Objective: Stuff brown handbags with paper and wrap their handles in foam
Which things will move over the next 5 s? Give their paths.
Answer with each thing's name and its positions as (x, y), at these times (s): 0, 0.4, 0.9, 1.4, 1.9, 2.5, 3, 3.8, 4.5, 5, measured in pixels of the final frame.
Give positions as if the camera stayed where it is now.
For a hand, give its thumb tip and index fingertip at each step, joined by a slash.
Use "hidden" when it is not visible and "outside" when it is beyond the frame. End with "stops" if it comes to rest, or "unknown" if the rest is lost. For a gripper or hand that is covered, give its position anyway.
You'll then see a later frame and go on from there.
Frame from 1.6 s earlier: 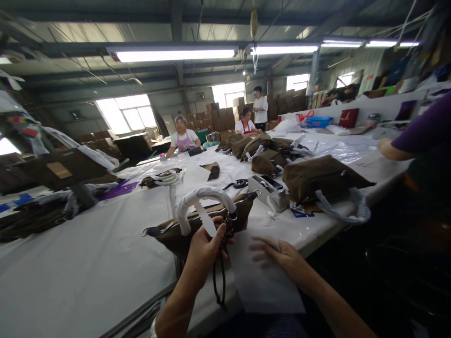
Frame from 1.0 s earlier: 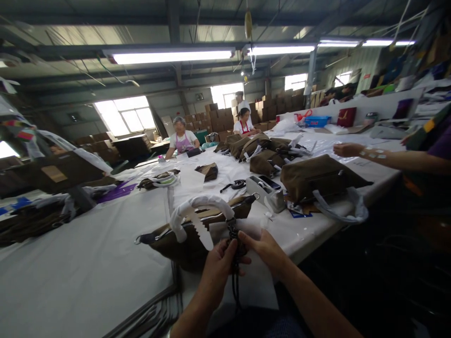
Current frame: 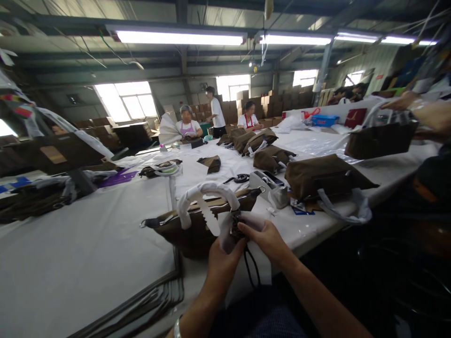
white foam sheet: (247, 253) (247, 262) (240, 257) (235, 250) (235, 232) (232, 259) (228, 247) (229, 247) (227, 256) (226, 257)
piece of clear tape: hidden hidden hidden hidden hidden hidden hidden (286, 195) (247, 233) (235, 222)
left hand: (246, 237)/(240, 226) (242, 238)/(236, 224) (240, 238)/(234, 221) (228, 240)/(226, 218) (236, 242)/(231, 217) (237, 233)/(235, 231) stops
right hand: (239, 223)/(235, 217) (256, 232)/(249, 225) (241, 228)/(244, 225) (235, 224)/(243, 235) (235, 230)/(239, 238) (236, 226)/(237, 234) (277, 178)/(281, 183) (286, 193)/(287, 197) (247, 227)/(245, 233) (233, 219)/(246, 230)

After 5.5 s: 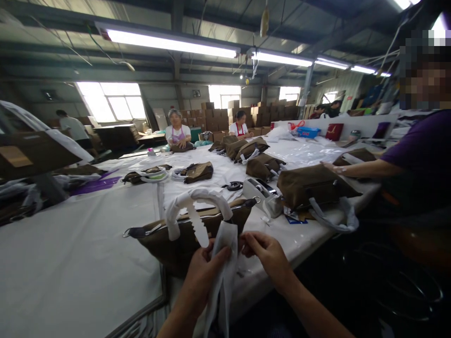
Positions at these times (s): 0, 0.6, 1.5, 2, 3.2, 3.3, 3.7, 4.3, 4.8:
white foam sheet: (223, 274) (231, 272) (226, 275) (219, 271) (221, 263) (221, 262) (220, 268) stops
piece of clear tape: hidden hidden hidden hidden (281, 205) (280, 206) (261, 247) (222, 276) hidden
left hand: (230, 246)/(230, 242) (237, 243)/(233, 242) (223, 244)/(230, 240) (223, 280)/(216, 262) unknown
right hand: (242, 233)/(237, 241) (224, 275)/(229, 268) (228, 272)/(226, 277) (259, 212)/(257, 219) (282, 201)/(281, 205) (280, 204)/(281, 208) (264, 236)/(262, 240) (220, 270)/(230, 285) (229, 279)/(222, 273)

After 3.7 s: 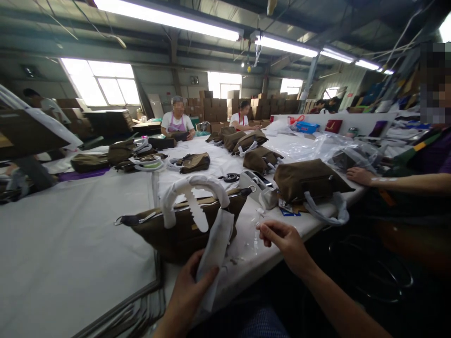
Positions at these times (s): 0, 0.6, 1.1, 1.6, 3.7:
brown handbag with wrapped handles and cord charm: (183, 230) (183, 230) (183, 230) (183, 230) (207, 233)
white foam sheet: (214, 256) (213, 260) (215, 260) (218, 260) (223, 191)
piece of clear tape: (256, 238) (216, 264) hidden hidden hidden
left hand: (217, 265)/(214, 253) (217, 271)/(215, 253) (217, 270)/(217, 254) (222, 272)/(214, 242) (178, 206)/(188, 203)
right hand: (260, 227)/(257, 231) (215, 258)/(224, 272) (223, 267)/(216, 261) (227, 254)/(218, 255) (226, 210)/(224, 202)

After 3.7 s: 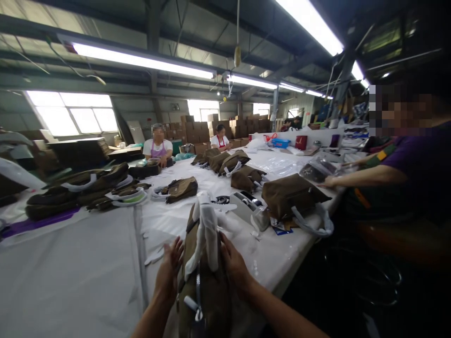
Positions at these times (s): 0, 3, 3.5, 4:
brown handbag with wrapped handles and cord charm: (203, 277) (205, 269) (203, 273) (218, 248)
white foam sheet: (211, 239) (211, 239) (211, 239) (210, 187)
left hand: (166, 248)/(178, 241) (180, 250)/(185, 248) (180, 242)/(191, 236) (173, 247)/(184, 242)

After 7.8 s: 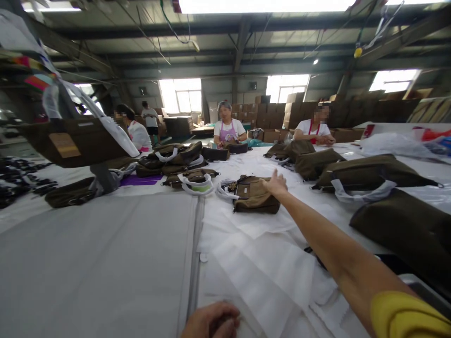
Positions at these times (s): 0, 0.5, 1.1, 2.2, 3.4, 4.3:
brown handbag with wrapped handles: (255, 194) (266, 227) hidden hidden hidden hidden

